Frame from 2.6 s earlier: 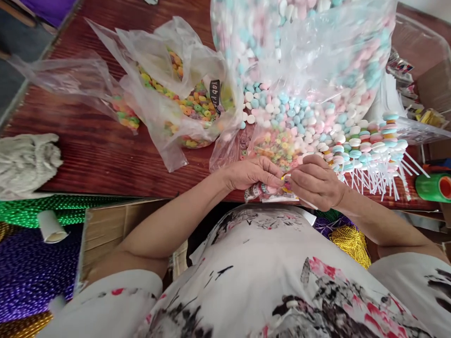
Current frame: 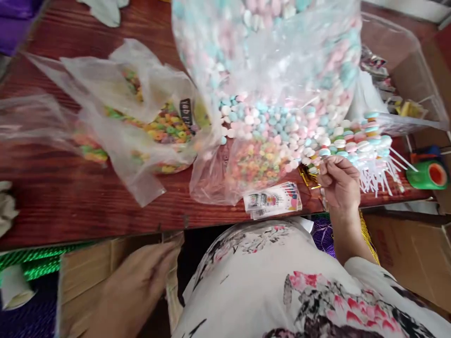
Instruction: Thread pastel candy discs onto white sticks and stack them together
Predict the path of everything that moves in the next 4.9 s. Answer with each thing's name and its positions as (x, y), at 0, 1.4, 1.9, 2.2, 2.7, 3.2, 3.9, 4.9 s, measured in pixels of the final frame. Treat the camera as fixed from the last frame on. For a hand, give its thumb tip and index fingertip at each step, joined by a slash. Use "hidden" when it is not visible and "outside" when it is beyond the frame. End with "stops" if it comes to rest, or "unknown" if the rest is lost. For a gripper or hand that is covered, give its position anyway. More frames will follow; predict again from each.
pastel candy disc skewer: hidden (372, 134) (375, 138) (365, 145) (312, 167) (324, 183) (279, 183) (280, 167)
clear printed candy wrapper: (271, 199) (271, 199) (292, 192) (287, 193) (274, 171) (284, 204) (291, 199) (281, 194)
left hand: (202, 243)/(212, 236) (273, 194)/(275, 196) (281, 198)/(285, 196) (281, 185)/(272, 186) (271, 176)/(267, 177) (279, 202)/(275, 205) (283, 193)/(271, 188) (281, 195)/(273, 199)
right hand: (331, 163)/(332, 164) (380, 153)/(375, 154) (391, 165)/(393, 159) (382, 173)/(396, 167) (356, 176)/(345, 171) (357, 189)/(349, 188) (300, 194)/(303, 193) (286, 185)/(290, 175)

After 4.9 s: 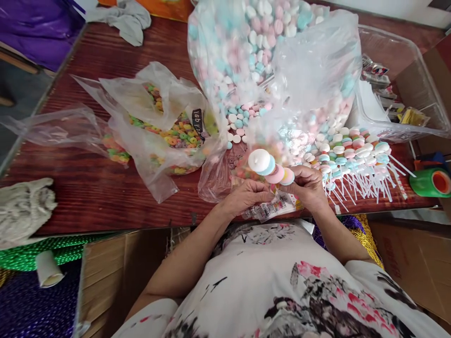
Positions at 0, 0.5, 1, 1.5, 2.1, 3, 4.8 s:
pastel candy disc skewer: (275, 173) (300, 152) (305, 145) (302, 135) (300, 141) (265, 154) (256, 169)
clear printed candy wrapper: (273, 197) (272, 191) (283, 166) (280, 173) (274, 178) (269, 179) (268, 190)
left hand: (276, 198)/(269, 201) (277, 190)/(268, 193) (280, 169)/(277, 179) (281, 175)/(275, 184) (278, 179)/(275, 186) (268, 177)/(264, 188) unknown
right hand: (280, 189)/(284, 180) (278, 189)/(289, 184) (300, 169)/(310, 165) (295, 169)/(305, 163) (286, 176)/(289, 168) (285, 176)/(290, 162) (281, 192)/(278, 175)

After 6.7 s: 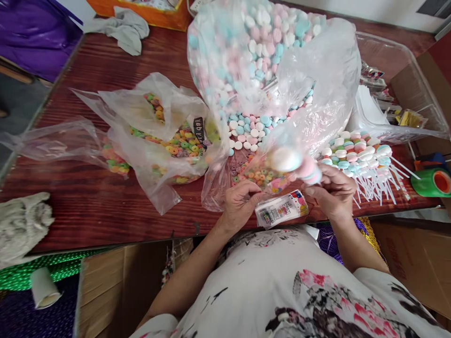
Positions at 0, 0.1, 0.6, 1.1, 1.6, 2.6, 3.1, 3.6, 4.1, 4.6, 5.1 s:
pastel candy disc skewer: (302, 167) (340, 156) (302, 178) (301, 192) (301, 198) (283, 166) (266, 173) (300, 158) (297, 182) (297, 198) (299, 206)
clear printed candy wrapper: (273, 187) (267, 185) (262, 186) (267, 194) (274, 202) (277, 194) (276, 200) (263, 189) (261, 194) (273, 202) (281, 210)
left hand: (268, 195)/(263, 196) (262, 193)/(257, 194) (257, 190)/(249, 192) (258, 196)/(255, 197) (263, 201)/(261, 202) (270, 198)/(267, 197) (270, 203)/(272, 201) (258, 195)/(257, 191) (260, 193)/(259, 190) (278, 206)/(278, 202) (288, 223)/(286, 210)
right hand: (306, 189)/(312, 168) (321, 187)/(328, 167) (336, 192)/(336, 184) (345, 198)/(331, 194) (335, 199)/(327, 199) (296, 192)/(304, 193) (286, 194)/(293, 186) (316, 180)/(316, 175) (333, 191)/(330, 187) (334, 197)/(326, 198) (338, 200)/(329, 205)

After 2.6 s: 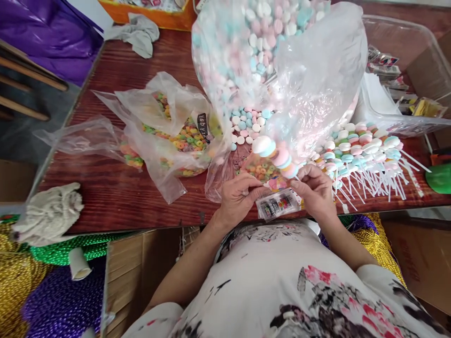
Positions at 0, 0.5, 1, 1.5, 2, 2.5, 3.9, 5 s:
pastel candy disc skewer: (280, 158) (265, 166) (297, 150) (294, 174) (293, 190) (296, 198) (284, 204) (272, 193)
clear printed candy wrapper: (275, 186) (274, 193) (262, 181) (259, 185) (272, 193) (278, 202) (270, 204) (259, 196)
left hand: (268, 190)/(265, 189) (268, 195)/(270, 193) (257, 187)/(256, 183) (258, 184)/(258, 181) (276, 198)/(277, 194) (283, 213)/(284, 202) (286, 221)/(281, 212) (268, 208)/(264, 202)
right hand: (292, 184)/(301, 185) (284, 187)/(292, 179) (313, 172)/(313, 167) (331, 184)/(326, 179) (332, 190)/(322, 190) (335, 192)/(326, 198) (301, 207)/(298, 212) (302, 188)/(292, 195)

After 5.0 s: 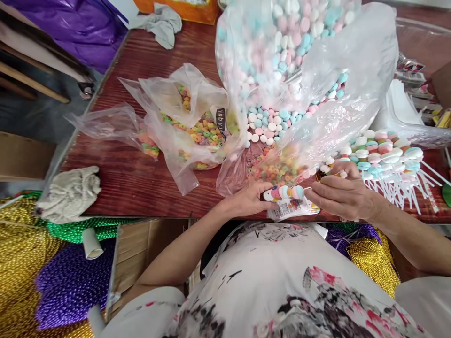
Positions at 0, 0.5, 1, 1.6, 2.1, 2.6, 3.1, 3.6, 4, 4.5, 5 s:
pastel candy disc skewer: (285, 193) (285, 195) (284, 193) (281, 194) (280, 198) (281, 207) (280, 203) (280, 204) (278, 203) (277, 195) (271, 199)
clear printed candy wrapper: (270, 195) (272, 198) (274, 195) (269, 198) (269, 199) (268, 205) (270, 202) (272, 206) (267, 204) (268, 196) (262, 201)
left hand: (279, 208)/(274, 202) (278, 203)/(274, 199) (274, 198)/(271, 193) (280, 211)/(278, 201) (279, 205)/(275, 199) (284, 224)/(280, 214) (283, 211)/(272, 208) (282, 207)/(278, 206) (278, 228)/(283, 202) (260, 194)/(261, 195) (270, 213)/(261, 210)
right hand: (318, 191)/(307, 198) (311, 193)/(302, 193) (307, 183)/(302, 188) (307, 185)/(304, 190) (303, 193)/(303, 199) (298, 213)/(303, 210) (294, 211)/(298, 211) (288, 208)/(295, 211) (293, 208)/(294, 205) (300, 196)/(303, 201) (289, 195)/(290, 198)

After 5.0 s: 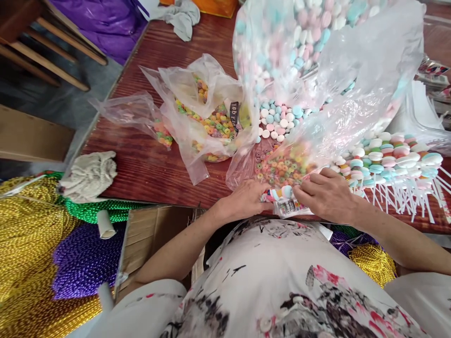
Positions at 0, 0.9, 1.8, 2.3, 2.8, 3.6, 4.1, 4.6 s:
pastel candy disc skewer: (278, 194) (271, 199) (271, 184) (248, 163) (253, 160) (263, 143) (266, 145) hidden
clear printed candy wrapper: (270, 195) (266, 199) (269, 184) (245, 161) (249, 155) (261, 141) (266, 142) hidden
left hand: (276, 209)/(267, 205) (271, 216)/(269, 208) (262, 186)/(261, 175) (224, 108)/(243, 141) (257, 146)/(266, 162) (267, 166)/(283, 160) (273, 168)/(276, 178) (272, 193)/(274, 196)
right hand: (297, 191)/(299, 194) (291, 199)/(292, 202) (297, 190)/(293, 193) (281, 193)/(270, 188) (278, 184)/(272, 189) (283, 179)/(278, 185) (290, 187)/(280, 183) (289, 189)/(287, 192)

